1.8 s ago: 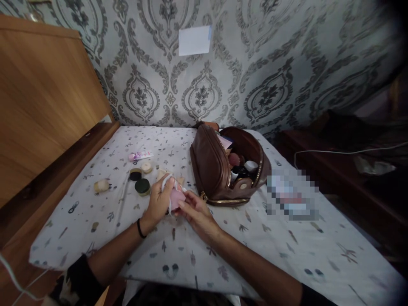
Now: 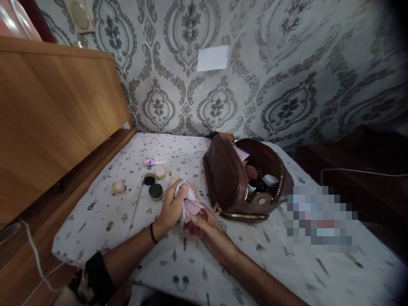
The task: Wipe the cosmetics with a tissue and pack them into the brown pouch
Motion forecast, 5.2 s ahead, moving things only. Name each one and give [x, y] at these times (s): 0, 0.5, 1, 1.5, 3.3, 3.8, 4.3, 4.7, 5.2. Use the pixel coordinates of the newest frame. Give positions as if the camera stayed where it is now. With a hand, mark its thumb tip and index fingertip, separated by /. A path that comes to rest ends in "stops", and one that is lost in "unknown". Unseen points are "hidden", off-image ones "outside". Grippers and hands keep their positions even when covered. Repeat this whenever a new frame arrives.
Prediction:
white tissue: [186, 194] [184, 194] [186, 226] [194, 212] [194, 213] [197, 214] [180, 187] [111, 172] [161, 195]
pink round jar: [191, 208] [194, 208] [189, 210] [290, 158] [249, 169] stops
left hand: [185, 182]/[192, 190] [189, 187]/[192, 192] [183, 185]/[191, 192] [194, 192]/[194, 196] [194, 191]/[194, 195] [200, 191]/[199, 196] [181, 177]/[181, 181] [119, 169]/[117, 177] [161, 196]/[164, 188]
right hand: [191, 213]/[188, 206] [194, 212]/[188, 212] [192, 225]/[193, 199] [281, 172]/[300, 148] [262, 181]/[265, 195] [265, 189]/[262, 197] [261, 195]/[252, 200] [197, 223]/[206, 239] [182, 226]/[188, 241]

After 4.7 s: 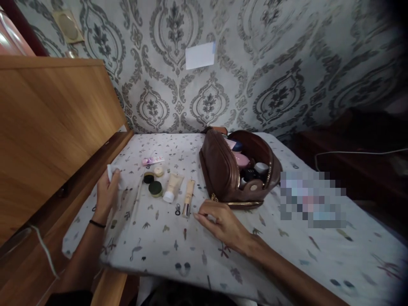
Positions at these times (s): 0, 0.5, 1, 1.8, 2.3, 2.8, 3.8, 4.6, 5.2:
white tissue: [111, 173] [161, 192] [161, 199] [216, 220] [194, 210] [194, 207] [183, 202] stops
jar with dark green lid: [156, 189] hidden hidden hidden [199, 209] [198, 210] [193, 207] [189, 211] [191, 211]
left hand: [118, 170]/[117, 178] [160, 193]/[163, 184] [165, 197]/[166, 189] [214, 214]/[219, 215] [197, 194]/[204, 194] [199, 203]/[199, 199] [189, 187]/[186, 200] [189, 187]/[193, 194] [188, 188]/[186, 189]
right hand: [194, 212]/[203, 227] [180, 217]/[188, 231] [180, 230]/[176, 207] unknown

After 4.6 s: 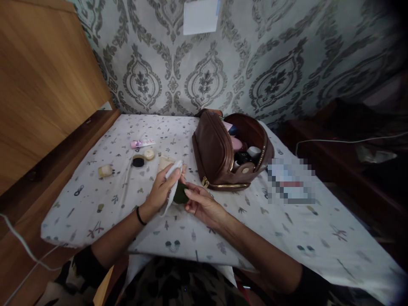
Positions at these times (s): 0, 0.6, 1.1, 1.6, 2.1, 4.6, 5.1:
white tissue: [172, 184] [173, 183] [183, 183] [183, 187] [195, 193] hidden hidden
jar with dark green lid: [180, 193] [182, 193] [191, 182] [191, 192] [242, 174] hidden hidden
left hand: [182, 169]/[185, 176] [181, 170]/[178, 171] [195, 191]/[192, 167] [197, 203]/[191, 178] [200, 179]/[208, 171] unknown
right hand: [184, 190]/[179, 186] [180, 198]/[180, 186] [192, 185]/[191, 185] [196, 184]/[187, 187] [253, 175]/[241, 160] [235, 146]/[236, 150] [246, 122]/[263, 125]

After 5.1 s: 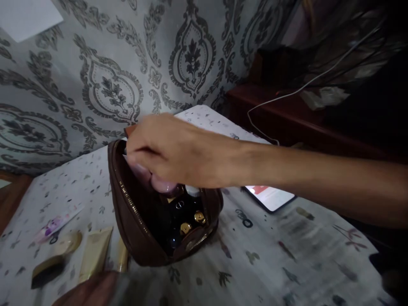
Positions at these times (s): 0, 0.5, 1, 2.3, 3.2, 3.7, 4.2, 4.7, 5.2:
white tissue: hidden outside [105, 287] [83, 292] outside outside outside outside outside
cream tube with white cap: [94, 253] [94, 253] [94, 253] [100, 255] outside outside outside outside outside
right hand: [144, 159]/[157, 169] [167, 167]/[193, 199] outside outside/[121, 265] unknown

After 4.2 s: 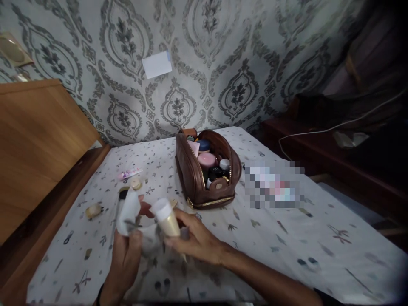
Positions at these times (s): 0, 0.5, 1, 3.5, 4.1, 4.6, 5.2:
white tissue: [131, 215] [136, 212] [135, 192] [171, 210] [154, 206] [163, 221] [151, 203]
cream tube with white cap: [166, 219] [158, 231] [148, 214] [168, 208] [167, 214] [167, 207] [163, 214]
left hand: [139, 222]/[144, 208] [137, 204]/[143, 209] [126, 168]/[130, 168] [168, 214]/[175, 207] [159, 204]/[164, 199] [164, 219]/[171, 217] [152, 199]/[154, 195]
right hand: [162, 244]/[164, 231] [166, 226]/[157, 218] [150, 204]/[150, 209] [167, 194]/[167, 200] [168, 193]/[165, 199] [168, 193]/[168, 196] [164, 197]/[162, 201]

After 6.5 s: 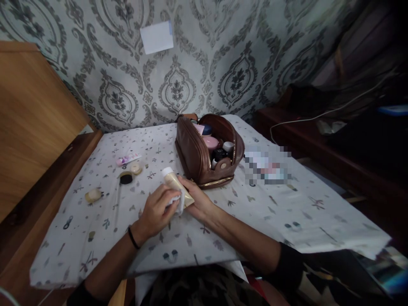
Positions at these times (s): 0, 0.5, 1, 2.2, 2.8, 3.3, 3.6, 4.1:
white tissue: [178, 199] [166, 191] [175, 202] [169, 195] [161, 198] [157, 203] [160, 205] [172, 198]
cream tube with white cap: [177, 187] [177, 195] [177, 186] [177, 192] [173, 184] [176, 180] [175, 177] [223, 159]
left hand: [177, 198]/[182, 196] [164, 187]/[169, 183] [173, 199]/[181, 197] [167, 191]/[171, 187] [163, 185]/[167, 189] [163, 183]/[162, 181] [162, 182]/[164, 179] [178, 184]/[178, 184]
right hand: [175, 175]/[174, 181] [173, 179]/[171, 182] [175, 176]/[175, 178] [172, 176]/[170, 183] [176, 176]/[172, 171] [177, 178]/[178, 163] [177, 180]/[180, 164] [205, 173]/[196, 167]

